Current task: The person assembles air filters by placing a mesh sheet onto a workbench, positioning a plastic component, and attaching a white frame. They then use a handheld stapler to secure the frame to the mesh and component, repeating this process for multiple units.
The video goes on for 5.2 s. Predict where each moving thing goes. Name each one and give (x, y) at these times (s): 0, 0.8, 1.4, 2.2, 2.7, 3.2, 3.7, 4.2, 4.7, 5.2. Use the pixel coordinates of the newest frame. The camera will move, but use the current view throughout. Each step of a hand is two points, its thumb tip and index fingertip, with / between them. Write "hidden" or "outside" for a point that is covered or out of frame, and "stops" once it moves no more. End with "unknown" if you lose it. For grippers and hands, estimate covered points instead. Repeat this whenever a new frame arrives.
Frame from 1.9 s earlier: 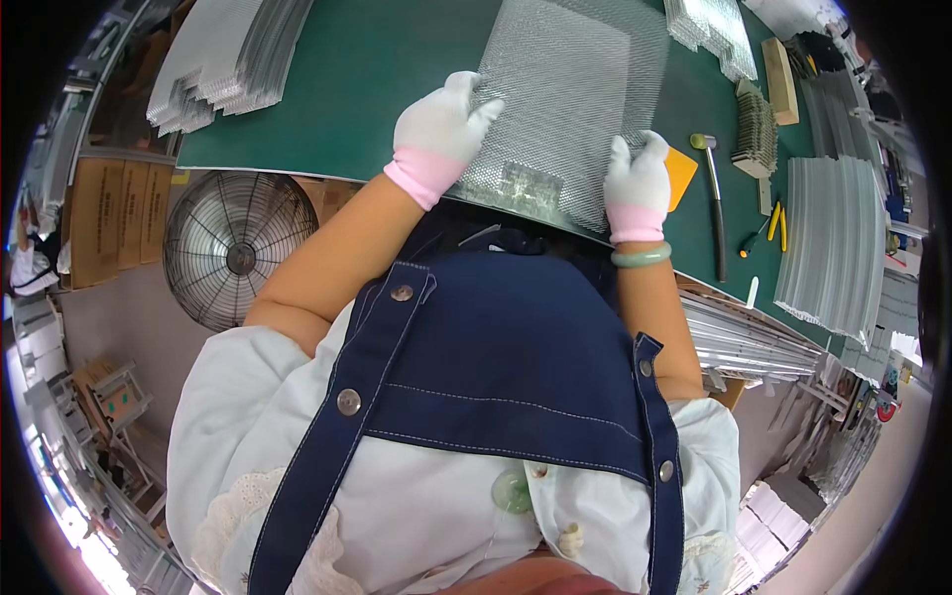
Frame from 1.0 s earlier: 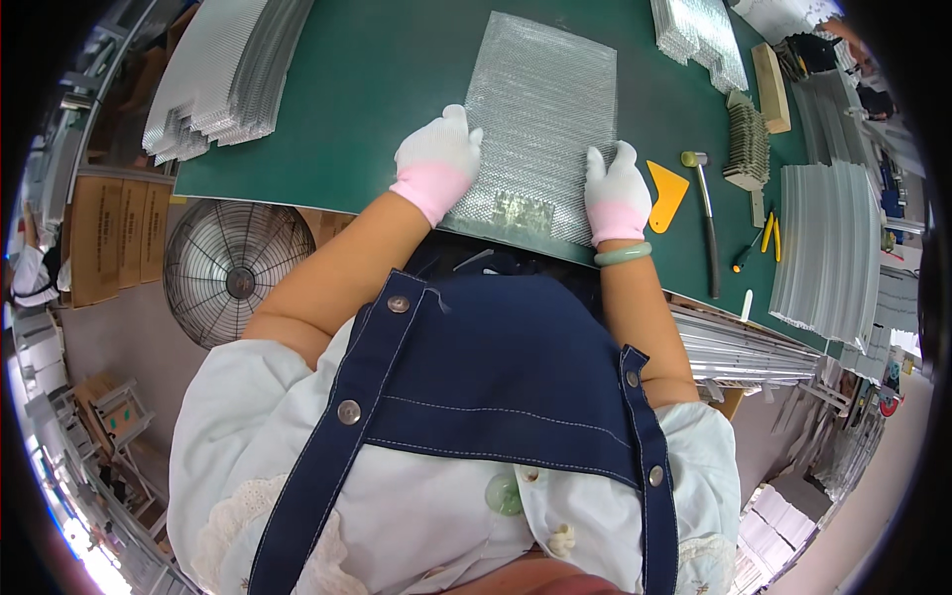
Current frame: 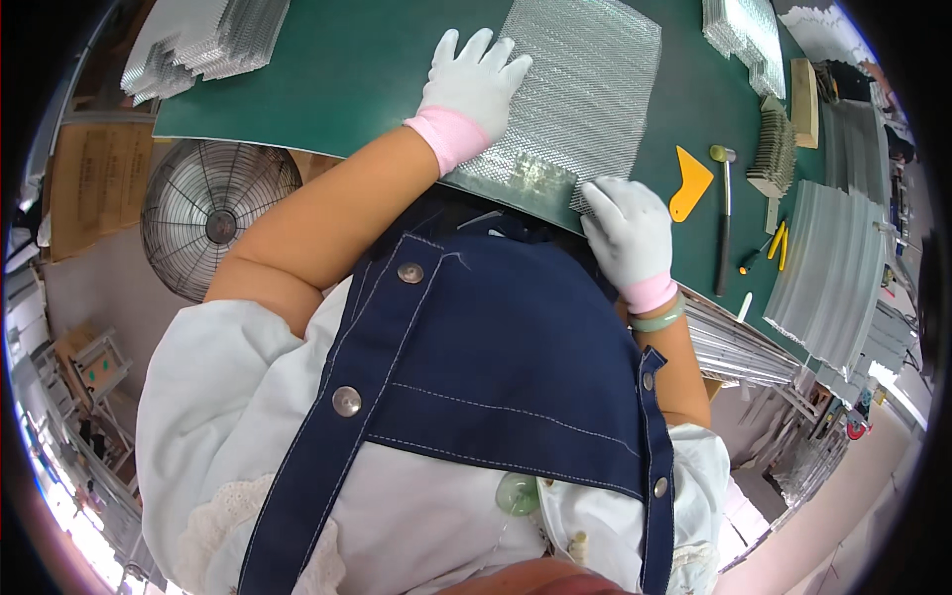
silver notched mesh sheet: hidden hidden hidden (761, 8) (761, 8) outside (746, 12) (784, 18) (793, 22) (671, 100)
left hand: (499, 83)/(525, 55) (501, 85)/(530, 56) (510, 84)/(530, 59) (531, 90)/(530, 25) (542, 90)/(539, 37) (543, 94)/(539, 45) (540, 91)/(539, 41) (540, 91)/(538, 44) (689, 83)/(666, 32) (571, 94)/(542, 29)
right hand: (593, 215)/(591, 186) (588, 205)/(592, 194) (558, 234)/(584, 191) (586, 110)/(642, 87) (729, 19)/(732, 33) (744, 7)/(766, 29) (757, 65)/(774, 81) (818, 67)/(843, 102) (818, 139)/(840, 162) (703, 192)/(740, 169)

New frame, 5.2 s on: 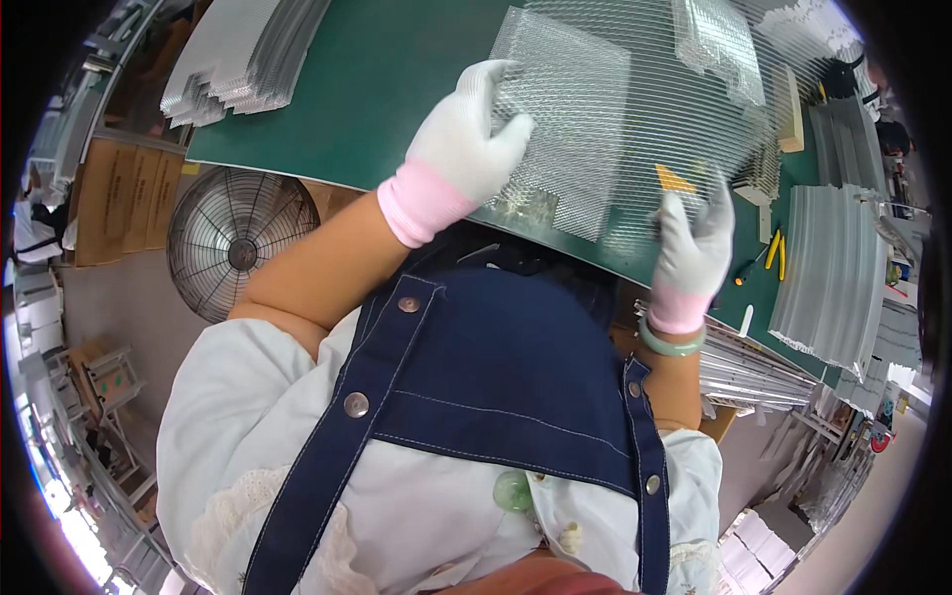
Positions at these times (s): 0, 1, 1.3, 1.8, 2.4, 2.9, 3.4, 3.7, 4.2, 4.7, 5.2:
silver notched mesh sheet: (625, 112) (549, 122) (548, 124) (548, 119) (545, 125) (549, 120) (554, 132) (557, 137) (537, 153) (537, 161) (531, 160)
gray-green plastic latch component: hidden hidden hidden hidden hidden hidden (749, 194) (751, 188) (538, 284) (520, 252) (514, 253)
left hand: (531, 118)/(504, 66) (484, 134)/(465, 111) (487, 139)/(466, 109) (480, 131)/(460, 103) (503, 156)/(461, 131) (502, 215)/(497, 198) (484, 239)/(492, 214) (465, 245)/(456, 214) (478, 211)/(493, 228) (479, 221)/(492, 222) (497, 248)/(496, 254)
right hand: (669, 192)/(707, 168) (588, 176)/(631, 156) (584, 176)/(632, 153) (583, 178)/(627, 157) (576, 188)/(620, 169) (548, 236)/(569, 209) (748, 186)/(754, 174) (768, 192)/(773, 181) (565, 291)/(552, 279) (543, 268)/(536, 260) (556, 253)/(548, 252)

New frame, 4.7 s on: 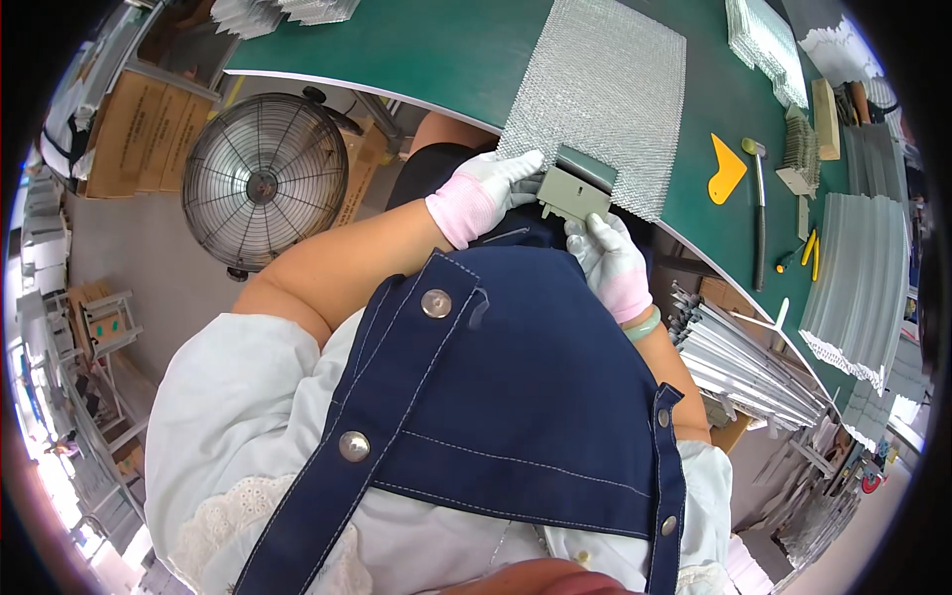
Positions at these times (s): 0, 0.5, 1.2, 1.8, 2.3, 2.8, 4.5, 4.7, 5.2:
silver notched mesh sheet: (602, 104) (597, 100) (610, 98) (608, 93) (606, 95) (608, 123) (632, 91) stops
gray-green plastic latch component: (574, 196) (571, 191) (579, 189) (586, 177) (599, 168) (600, 207) (618, 163) stops
white bendable frame strip: hidden hidden hidden hidden hidden hidden (709, 348) (738, 281) (591, 298)
left hand: (537, 154)/(547, 161) (553, 184)/(547, 195) (554, 195)/(546, 200) (604, 143)/(633, 104) (611, 134)/(635, 102) (613, 173)/(638, 134) (636, 292)/(679, 245) (682, 118)/(699, 218) (606, 164)/(602, 124)
right hand: (596, 218)/(587, 210) (612, 202)/(601, 203) (642, 214)/(595, 213) (592, 182)/(562, 184) (607, 173)/(573, 182) (609, 209)/(579, 217) (694, 330)/(674, 320) (743, 326)/(726, 303) (699, 314)/(742, 283)

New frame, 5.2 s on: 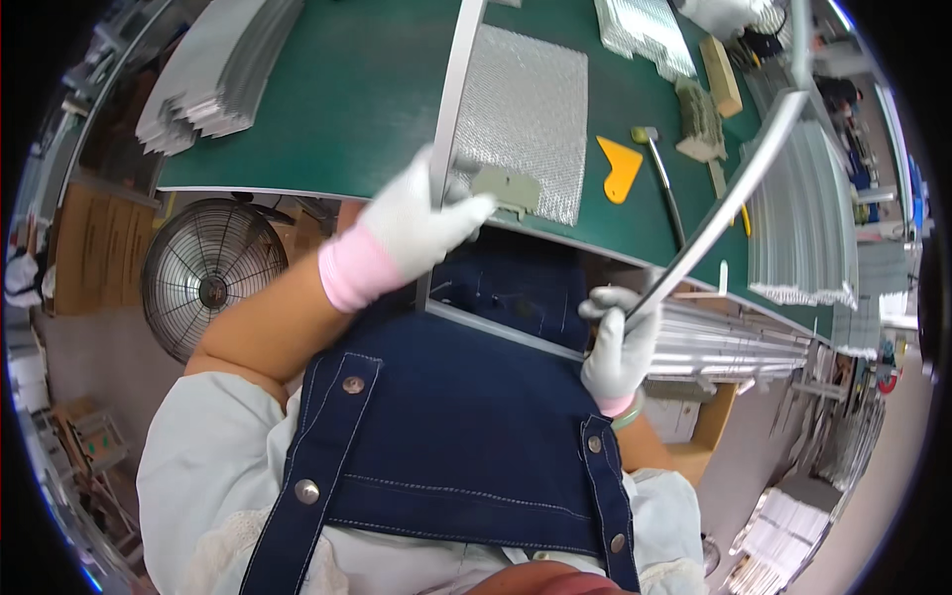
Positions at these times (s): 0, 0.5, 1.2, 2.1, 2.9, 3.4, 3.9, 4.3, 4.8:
silver notched mesh sheet: (519, 122) (519, 122) (519, 122) (519, 122) (519, 122) (494, 162) (491, 170) (491, 179) (495, 181)
gray-green plastic latch component: (506, 189) (506, 189) (506, 189) (506, 189) (506, 189) (480, 239) (480, 249) stops
white bendable frame strip: (503, 332) (490, 257) (466, 313) (471, 298) (474, 301) (470, 293) (474, 285) (474, 282) (480, 279)
left hand: (480, 209)/(474, 172) (430, 180)/(421, 163) (407, 247)/(404, 255) (406, 229)/(411, 237) (408, 236)/(413, 237) (411, 221)/(423, 210) (417, 228)/(427, 211) (419, 226)/(435, 221) (425, 236)/(436, 225)
right hand: (618, 314)/(654, 271) (578, 208)/(582, 199) (562, 259)/(578, 243) (544, 271)/(539, 278) (551, 268)/(543, 271) (555, 250)/(548, 250) (559, 247)/(551, 240) stops

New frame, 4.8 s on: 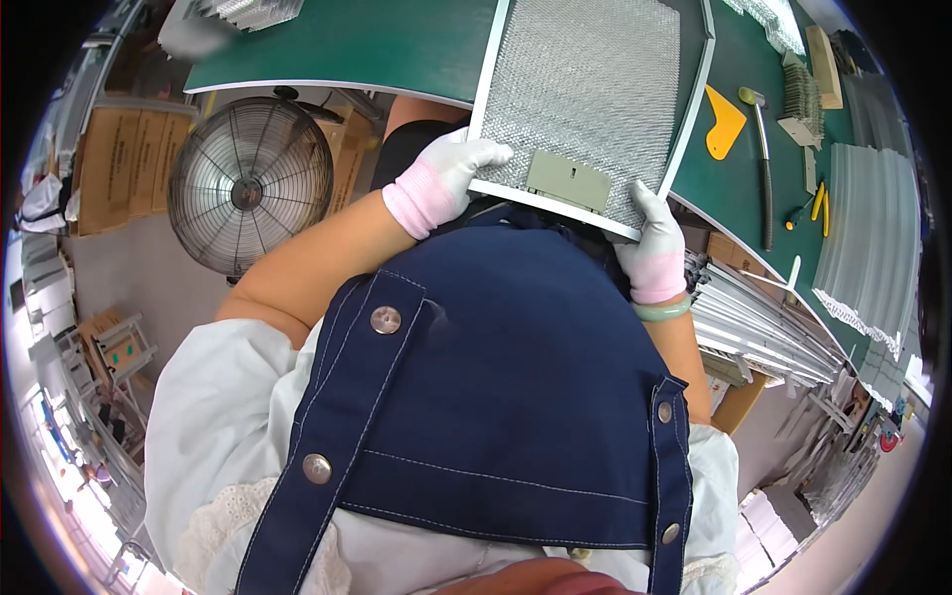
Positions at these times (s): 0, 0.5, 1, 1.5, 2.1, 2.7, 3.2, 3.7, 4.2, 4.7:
silver notched mesh sheet: (583, 101) (577, 103) (579, 102) (575, 101) (578, 97) (596, 92) (610, 56) (616, 18) (705, 69) (614, 220)
gray-green plastic latch component: (568, 181) (563, 182) (561, 193) (555, 204) (547, 210) (551, 213) (545, 221) (532, 237) (741, 304) (744, 348)
white bendable frame strip: (555, 207) (549, 207) (546, 218) (539, 230) (527, 236) (529, 235) (521, 243) (522, 265) (741, 314) (752, 350)
left hand: (499, 149)/(512, 138) (505, 137)/(520, 134) (481, 132)/(492, 131) (491, 134)/(503, 133) (490, 81)/(512, 95) (518, 61)/(516, 69) outside unknown
right hand: (640, 189)/(631, 179) (628, 192)/(615, 181) (633, 197)/(618, 191) (632, 193)/(628, 187) (632, 196)/(614, 185) (643, 200)/(630, 185) (649, 215)/(647, 175) (654, 222)/(663, 158) (805, 249)/(787, 188) (772, 250)/(760, 214)

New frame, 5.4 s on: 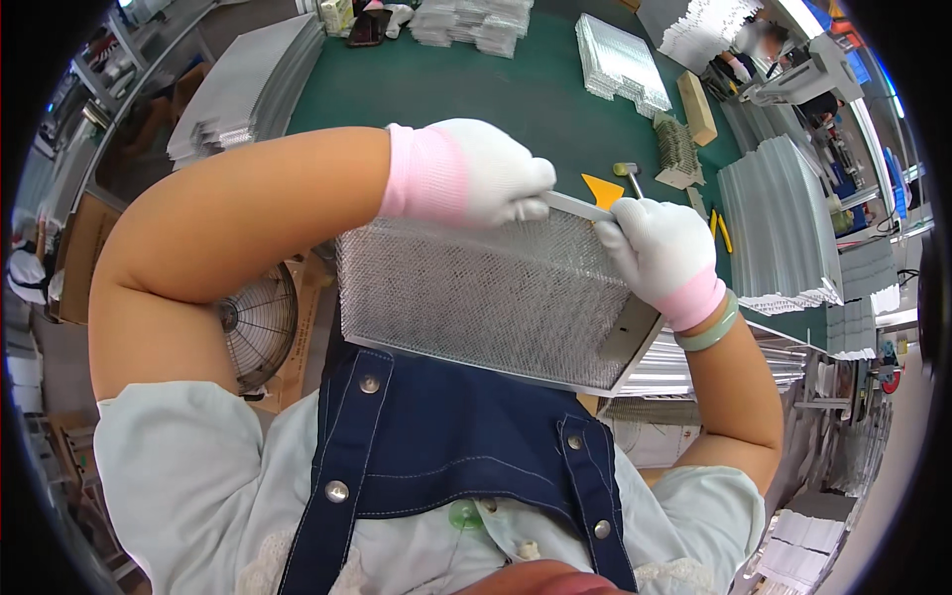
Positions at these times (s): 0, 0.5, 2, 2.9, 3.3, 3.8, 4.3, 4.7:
silver notched mesh sheet: (491, 290) (492, 287) (458, 286) (458, 276) (451, 285) (471, 268) (567, 85) (542, 281)
gray-green plastic latch component: (628, 330) (629, 349) (606, 340) hidden hidden hidden (480, 164) (500, 184)
white bendable frame strip: (646, 339) (644, 359) (622, 353) (604, 361) (587, 370) (599, 364) (475, 172) (500, 176)
left hand: (535, 209)/(517, 190) (505, 193)/(484, 172) (391, 178)/(382, 174) (375, 155)/(357, 128) (410, 191)/(411, 197) (396, 194)/(398, 197) (479, 131)/(478, 113) (451, 199)/(460, 179)
right hand: (599, 226)/(626, 231) (558, 209)/(574, 205) (506, 194)/(529, 198) (444, 159)/(456, 158) (447, 168)/(457, 163) (486, 169)/(496, 161) (634, 126)/(634, 103) (547, 193)/(547, 188)

